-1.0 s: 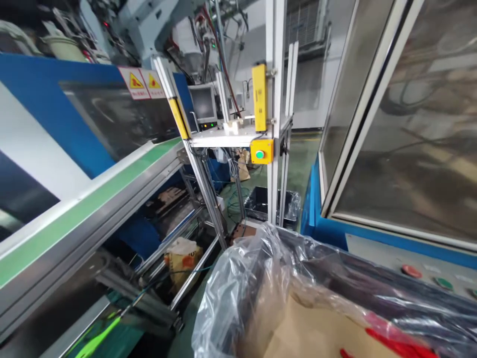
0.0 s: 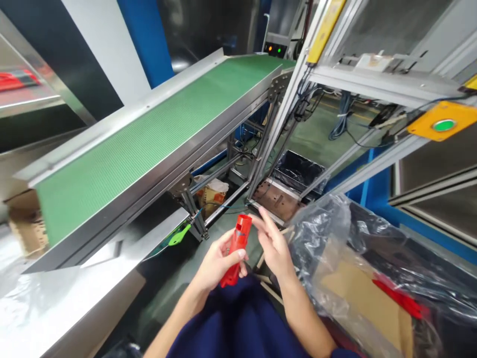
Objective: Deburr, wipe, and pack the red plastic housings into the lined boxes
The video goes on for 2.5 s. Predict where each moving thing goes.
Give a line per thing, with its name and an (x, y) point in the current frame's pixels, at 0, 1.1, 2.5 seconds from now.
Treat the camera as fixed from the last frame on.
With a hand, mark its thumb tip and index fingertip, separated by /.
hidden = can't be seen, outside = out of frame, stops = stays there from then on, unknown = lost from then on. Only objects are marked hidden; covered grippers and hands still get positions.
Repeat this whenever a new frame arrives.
left hand: (250, 251)/(247, 231) (232, 223)/(238, 221) (239, 238)/(253, 237)
right hand: (257, 228)/(257, 207) (234, 230)/(235, 210) (245, 234)/(247, 214)

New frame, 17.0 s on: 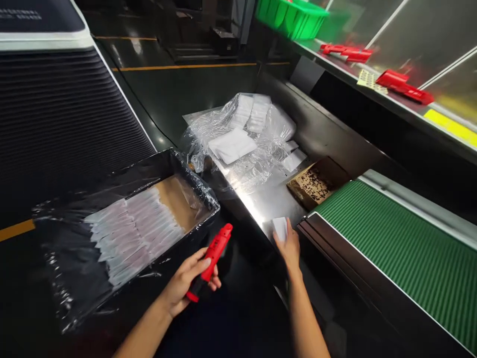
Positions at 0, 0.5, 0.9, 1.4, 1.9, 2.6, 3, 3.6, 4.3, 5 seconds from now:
red housing with black grip: (210, 262) (270, 287) (281, 314) (283, 318) (283, 319) (290, 337) (290, 342) (292, 328) (285, 333) (281, 323)
white wiping pad: (280, 229) (354, 341) outside outside outside outside outside outside outside outside
left hand: (214, 262)/(217, 255) (273, 278)/(284, 283) (287, 297)/(300, 307) (296, 307)/(295, 297) (291, 304)/(299, 303) (301, 328)/(306, 320) (309, 351)/(303, 315) (294, 316)/(314, 328) (286, 309)/outside (276, 302)/(312, 343)
right hand: (273, 232)/(285, 223) (292, 339)/(288, 318) outside/(301, 332) outside/(308, 327) outside/(310, 351) outside outside outside outside/(310, 342) (326, 357)/(324, 331)

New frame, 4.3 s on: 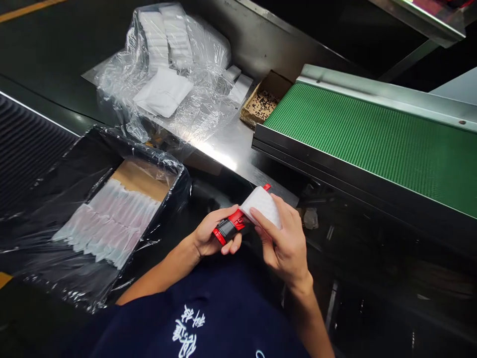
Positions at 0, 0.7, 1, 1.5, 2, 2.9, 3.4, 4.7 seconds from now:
red housing with black grip: (238, 219) (239, 216) (240, 216) (237, 216) (231, 199) (241, 210) (245, 217) (254, 224)
white wiping pad: (262, 208) (272, 201) (280, 200) (268, 203) (271, 208) (279, 210) (273, 219) (285, 212)
left hand: (238, 205)/(248, 235) (234, 207)/(261, 216) (236, 207)/(264, 216) (237, 205)/(254, 226) (226, 199)/(243, 197) (251, 225)/(247, 192) (252, 236)/(252, 207) (243, 229)/(261, 221)
right hand: (261, 228)/(250, 212) (270, 218)/(262, 202) (276, 216)/(270, 199) (268, 224)/(258, 207) (271, 228)/(272, 205) (278, 232)/(276, 213) (279, 236)/(269, 222) (278, 223)/(276, 210)

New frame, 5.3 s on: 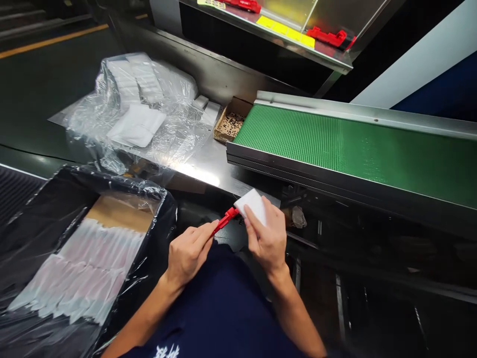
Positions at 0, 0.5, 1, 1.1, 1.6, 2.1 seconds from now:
red housing with black grip: (219, 226) (174, 226) (147, 233) (146, 231) (189, 239) (235, 285)
white wiping pad: (251, 207) (235, 181) hidden hidden hidden hidden
left hand: (210, 235)/(221, 221) (175, 233)/(169, 220) (151, 236)/(150, 224) (157, 233)/(150, 225) (206, 243)/(184, 236) (263, 272)/(237, 265)
right hand: (245, 222)/(239, 208) (233, 183)/(237, 176) (248, 179)/(245, 181) (264, 199)/(258, 196) (254, 235)/(246, 233) (262, 260)/(249, 257)

